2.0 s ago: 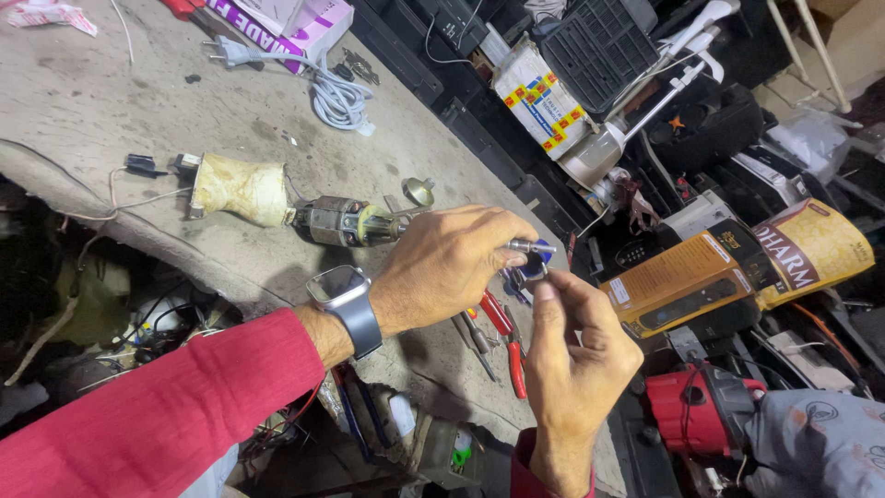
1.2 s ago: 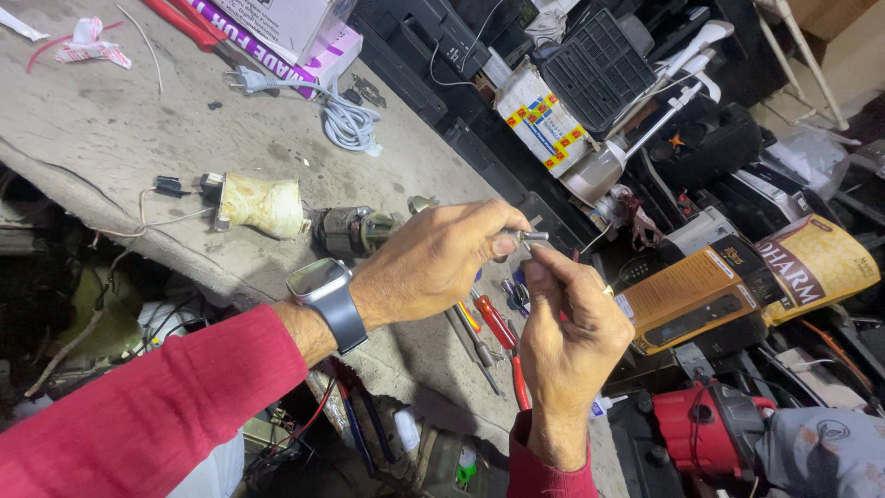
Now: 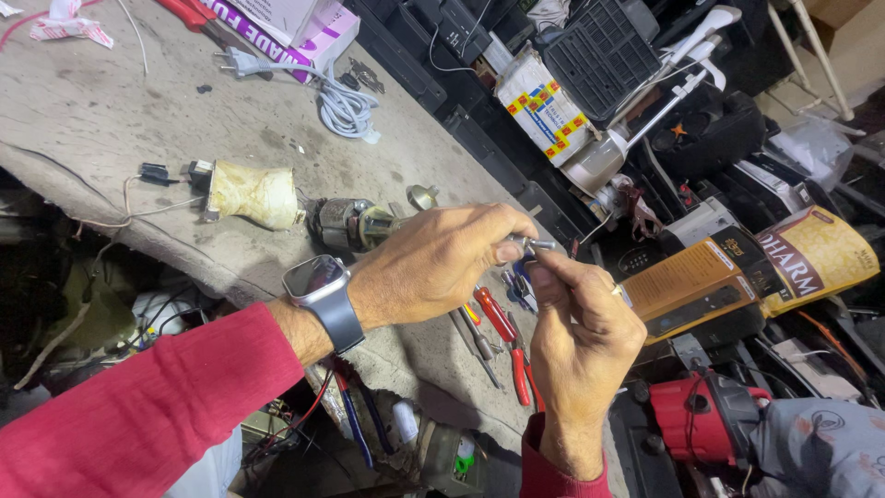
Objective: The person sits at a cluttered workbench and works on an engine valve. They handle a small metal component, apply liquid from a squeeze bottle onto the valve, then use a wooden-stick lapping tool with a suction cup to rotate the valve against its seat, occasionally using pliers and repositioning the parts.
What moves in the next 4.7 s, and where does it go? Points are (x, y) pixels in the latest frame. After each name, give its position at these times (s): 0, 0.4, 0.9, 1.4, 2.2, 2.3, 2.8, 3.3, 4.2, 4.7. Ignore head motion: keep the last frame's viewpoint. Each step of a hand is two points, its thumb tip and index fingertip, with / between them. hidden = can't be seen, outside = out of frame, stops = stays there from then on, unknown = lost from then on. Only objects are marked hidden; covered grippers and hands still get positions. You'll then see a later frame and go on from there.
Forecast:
electric motor with long steel shaft: (369, 227) (372, 229) (369, 232) (372, 233) (370, 233) (369, 234) (373, 238) (379, 254) (374, 272) (370, 273)
small thin metal blade: (531, 250) (537, 260) (534, 268) (530, 265) (531, 271) (529, 273) (527, 286) (552, 315) (468, 381) (461, 383)
left hand: (514, 249)/(523, 230) (515, 254)/(524, 243) (519, 267)/(519, 251) (514, 263)/(525, 250) (514, 268)/(522, 255) (516, 271)/(520, 257) (513, 282)/(523, 271) (487, 328)/(503, 322) (446, 377)/(444, 368) (437, 372)/(436, 365)
right hand: (538, 269)/(543, 254) (542, 279)/(555, 267) (540, 283)/(550, 274) (544, 280)/(545, 276) (540, 284)/(547, 276) (539, 284)/(545, 277) (530, 293)/(542, 284) (572, 345)/(572, 324) (483, 398)/(475, 378) (478, 407)/(468, 379)

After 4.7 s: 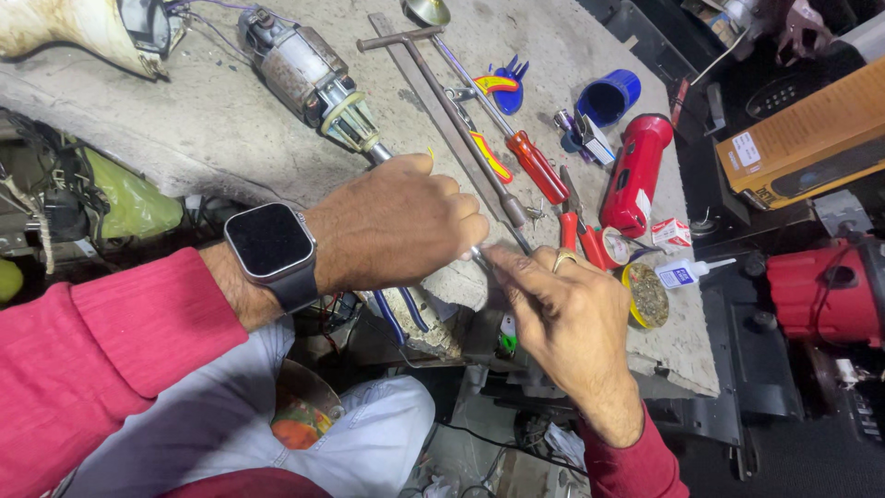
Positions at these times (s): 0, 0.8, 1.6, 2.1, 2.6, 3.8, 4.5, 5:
electric motor with long steel shaft: (344, 119) (345, 118) (347, 115) (360, 110) (368, 108) (379, 104) stops
left hand: (451, 244)/(450, 237) (451, 246)/(458, 235) (463, 248)/(464, 238) (462, 249)/(464, 241) (451, 244)/(465, 236) (464, 245)/(472, 235) (472, 252)/(473, 228) (465, 246)/(472, 231)

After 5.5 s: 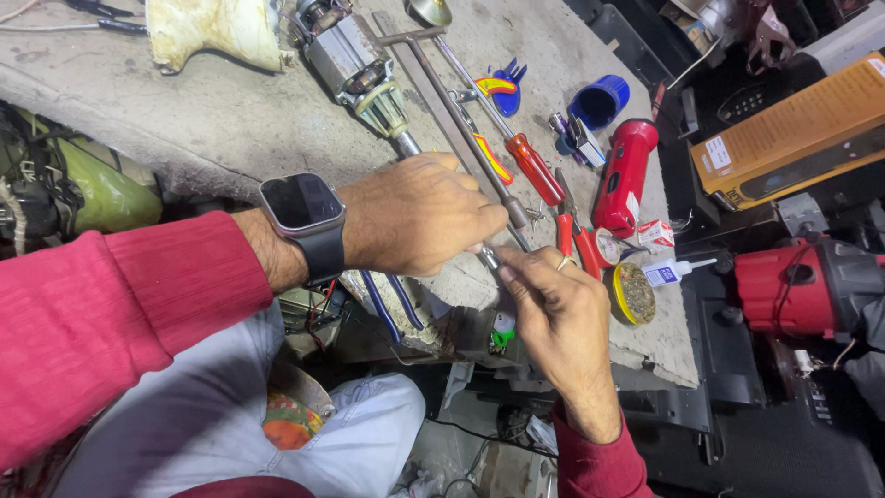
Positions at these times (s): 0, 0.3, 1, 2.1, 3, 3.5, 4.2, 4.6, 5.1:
electric motor with long steel shaft: (379, 107) (378, 108) (380, 108) (396, 97) (355, 49) (368, 70) (377, 92) (380, 101) (387, 110)
stained cream plastic housing: (214, 29) (214, 29) (214, 29) (229, 18) (226, 7) stops
small thin metal blade: (494, 253) (496, 253) (511, 256) (566, 173) (552, 203) (571, 216) (567, 213) hidden hidden
left hand: (476, 253)/(482, 227) (472, 247)/(477, 228) (472, 247)/(475, 234) (450, 193)/(471, 180) (440, 142)/(453, 125) (443, 188)/(432, 156) (445, 211)/(442, 187) (445, 214)/(439, 190) (450, 233)/(436, 198)
right hand: (508, 275)/(499, 249) (506, 274)/(499, 249) (525, 279)/(520, 251) (575, 184)/(583, 173) (555, 217)/(560, 198) (585, 201)/(588, 193) (559, 227)/(578, 206) (571, 141)/(580, 137) (426, 32)/outside

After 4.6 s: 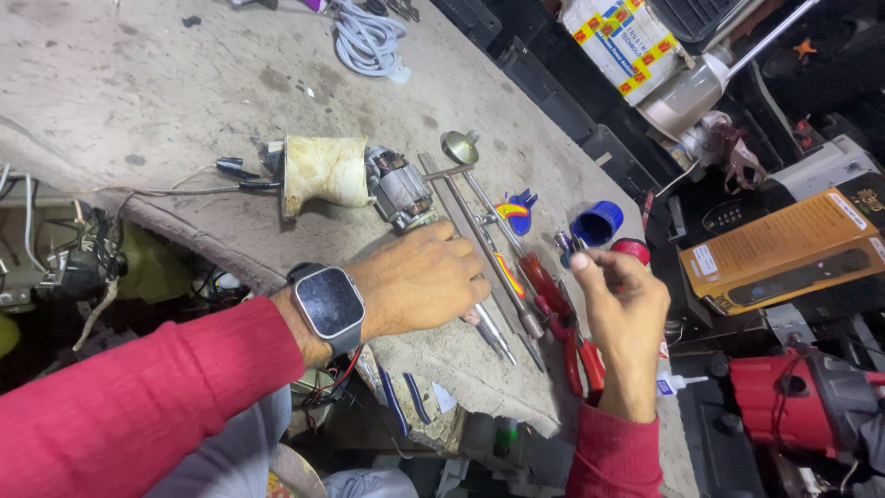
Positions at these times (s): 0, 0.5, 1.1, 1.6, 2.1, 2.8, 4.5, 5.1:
electric motor with long steel shaft: (416, 219) (421, 226) (429, 244) stops
bell-shaped metal cap: (460, 147) (460, 142) (491, 132) (490, 132) (508, 135) (533, 112) (454, 174) hidden
white squeeze bottle with pink label: hidden hidden hidden hidden hidden hidden outside (522, 157)
left hand: (465, 319)/(460, 297) (468, 337)/(457, 303) (490, 242)/(500, 224) (467, 161)/(471, 143) (503, 146)/(484, 123) unknown
right hand: (576, 262)/(583, 258) (454, 158)/(482, 133) (492, 156)/(512, 106) (487, 172)/(506, 112) (548, 162)/(511, 98) (532, 122)/(556, 79) (462, 205)/(464, 162) (614, 133)/(570, 133)

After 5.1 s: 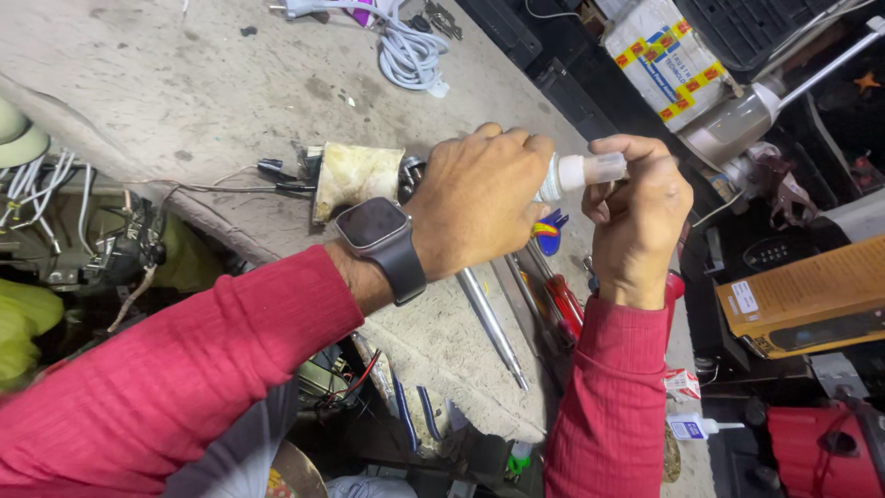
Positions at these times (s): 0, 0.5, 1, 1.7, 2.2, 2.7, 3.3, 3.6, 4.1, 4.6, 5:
white squeeze bottle with pink label: (556, 176) (576, 154) (560, 182) (560, 180) (595, 180) (620, 172) (661, 188) (637, 196) (583, 209) stops
clear plastic bottle cap: (604, 167) (647, 139) (619, 187) (675, 179) hidden hidden hidden hidden hidden hidden hidden
left hand: (542, 215)/(529, 169) (595, 154)/(572, 154) (570, 210)/(550, 170) (553, 207)/(537, 165) (595, 212)/(590, 158) (621, 209)/(605, 159) (486, 199)/(498, 176) (486, 232)/(490, 189) (486, 228)/(508, 192) (493, 209)/(518, 185) (491, 212)/(511, 188)
right hand: (655, 156)/(608, 154) (657, 165)/(657, 150) (641, 202)/(633, 178) (673, 183)/(694, 170) (575, 250)/(594, 222) (573, 231)/(597, 168) (620, 214)/(639, 189) (600, 229)/(625, 190) (579, 236)/(592, 190) (584, 232)/(592, 188) (583, 230)/(591, 188)

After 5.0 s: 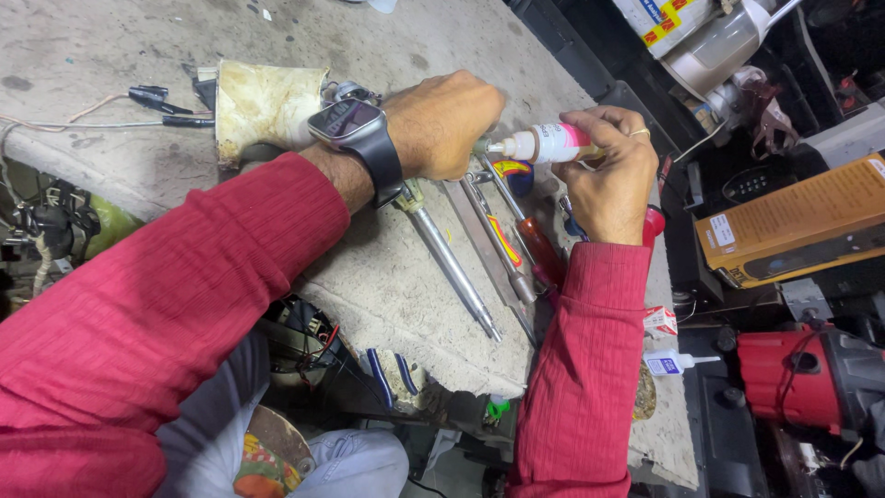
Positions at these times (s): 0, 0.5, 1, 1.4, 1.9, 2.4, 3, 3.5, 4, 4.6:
bell-shaped metal cap: (481, 147) (485, 146) (484, 149) (485, 151) (484, 149) (484, 147) (483, 147) (490, 136) (510, 122) (508, 134)
white squeeze bottle with pink label: (553, 142) (554, 142) (554, 143) (552, 145) (560, 142) (560, 140) (552, 143) (586, 109) (537, 92) (513, 89)
left hand: (455, 151)/(476, 122) (464, 147)/(482, 128) (464, 152)/(486, 130) (464, 154)/(488, 135) (462, 151)/(486, 131) (465, 155)/(488, 131) (463, 152)/(483, 132) (472, 143)/(491, 123) (499, 137)/(507, 109) (490, 146)/(501, 124)
right hand: (558, 167)/(565, 117) (558, 166)/(566, 118) (556, 165)/(566, 121) (554, 165)/(564, 120) (562, 162)/(574, 119) (563, 159)/(574, 118) (550, 174)/(565, 123) (556, 141)/(579, 116) (510, 134)/(521, 110) (579, 286)/(588, 267)

